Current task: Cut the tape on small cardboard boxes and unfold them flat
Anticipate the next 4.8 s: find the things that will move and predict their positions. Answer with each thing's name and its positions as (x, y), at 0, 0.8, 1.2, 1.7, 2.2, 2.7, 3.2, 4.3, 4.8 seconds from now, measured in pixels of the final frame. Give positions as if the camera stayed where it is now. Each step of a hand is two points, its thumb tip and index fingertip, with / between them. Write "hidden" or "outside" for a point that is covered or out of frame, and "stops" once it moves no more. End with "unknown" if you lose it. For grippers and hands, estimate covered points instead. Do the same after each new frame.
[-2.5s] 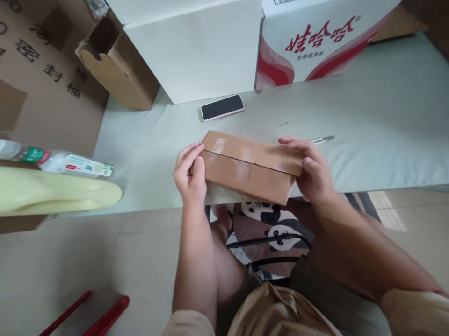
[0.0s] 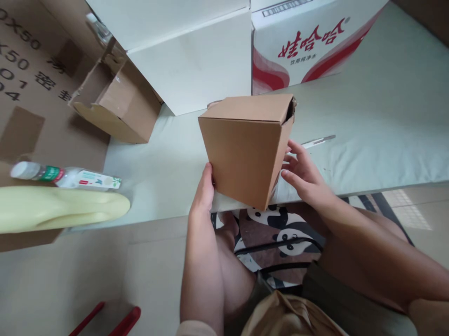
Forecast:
small brown cardboard box: (246, 149) (243, 151) (241, 149) (237, 146) (248, 146) (246, 151) (243, 151) (249, 151) (249, 149)
white utility knife: (314, 143) (314, 143) (314, 143) (314, 143) (314, 143) (314, 143) (314, 143) hidden (291, 220)
left hand: (207, 159)/(222, 159) (204, 158)/(221, 156) (202, 158)/(220, 155) (204, 158)/(222, 157) (220, 162)/(230, 170) (216, 171)/(215, 153) (220, 171)/(228, 159) (231, 168)/(238, 158) (231, 169)/(239, 157)

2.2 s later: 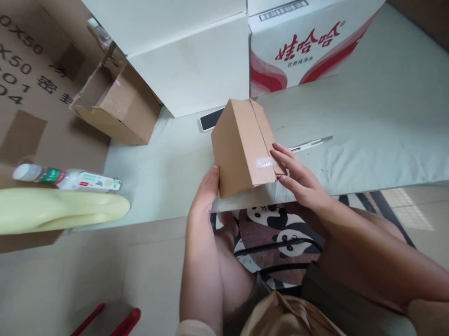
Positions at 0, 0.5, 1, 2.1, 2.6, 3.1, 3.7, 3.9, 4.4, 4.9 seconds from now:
white utility knife: (309, 145) (309, 145) (309, 145) hidden (286, 221) (285, 210) (286, 214) (288, 216) (282, 222) (282, 204)
left hand: (218, 164)/(229, 171) (214, 173)/(212, 155) (218, 173)/(226, 160) (228, 169)/(236, 159) (229, 170)/(236, 159) (229, 171)/(235, 160) stops
right hand: (278, 177)/(270, 150) (270, 188)/(257, 164) (287, 164)/(276, 146) unknown

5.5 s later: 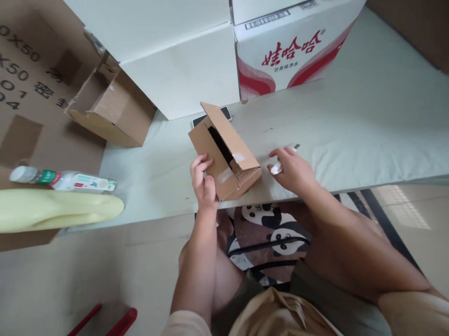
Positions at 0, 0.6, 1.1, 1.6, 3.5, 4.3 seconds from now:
small brown cardboard box: (224, 152) (217, 158) (222, 146) (228, 145) (232, 145) (233, 145)
left hand: (209, 176)/(214, 163) (196, 181)/(196, 172) (187, 171)/(198, 161) (209, 172)/(213, 161) (210, 169)/(207, 159) (212, 172)/(198, 155)
right hand: (270, 165)/(269, 158) (262, 172)/(259, 173) (258, 170)/(255, 164) (260, 170)/(262, 156) (259, 166)/(269, 148) (259, 166)/(274, 143)

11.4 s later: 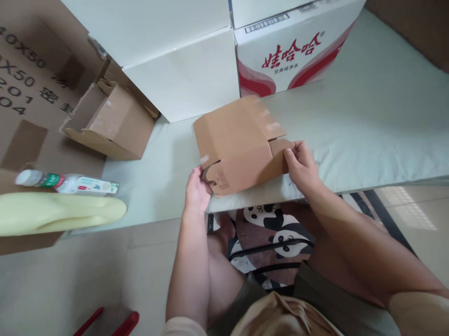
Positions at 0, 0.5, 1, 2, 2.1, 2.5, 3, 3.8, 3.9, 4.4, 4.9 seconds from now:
small brown cardboard box: (242, 147) (240, 154) (218, 138) (309, 77) (319, 70) (364, 40) stops
white utility knife: hidden hidden hidden (286, 161) (286, 161) (276, 165) (154, 169) (137, 161) (143, 176) (247, 196) (266, 166)
small brown cardboard box: (109, 121) (109, 121) (109, 121) (109, 121) (109, 121) (109, 121) (109, 121) (139, 136) (157, 145) (241, 169) (241, 164)
left hand: (199, 167)/(206, 165) (218, 176)/(207, 165) (196, 166)/(196, 163) (196, 167)/(204, 170) (196, 166)/(204, 169) (190, 171)/(198, 174) (160, 179)/(164, 183) (137, 201)/(138, 208) (128, 207)/(132, 213) (177, 183)/(180, 164) (174, 171)/(195, 171)
right hand: (283, 149)/(287, 151) (276, 154)/(282, 145) (285, 155)/(273, 157) unknown

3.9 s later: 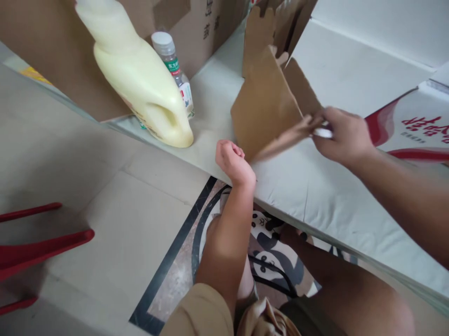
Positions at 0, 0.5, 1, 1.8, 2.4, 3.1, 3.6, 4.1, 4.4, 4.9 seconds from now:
white utility knife: (323, 133) outside outside outside outside outside outside outside outside outside
small brown cardboard box: (275, 107) (373, 190) (355, 183) (325, 184) (316, 162) (345, 164) (341, 168) (346, 171) (354, 170) (357, 171)
left hand: (227, 142)/(234, 150) (357, 165)/(358, 149) (352, 151)/(334, 162) (326, 156)/(325, 149) (314, 148)/(311, 152) (338, 167)/(337, 154) (355, 178)/(354, 167) (362, 185)/(361, 171) (372, 193)/(378, 192) (378, 201)/(376, 194)
right hand: (317, 136)/(314, 128) (429, 206)/(409, 189) (426, 200)/(399, 187) (406, 209)/(391, 201) (387, 209)/(378, 197) (398, 218)/(396, 202) outside outside/(415, 227) (419, 237)/(390, 231) (390, 222)/(381, 224)

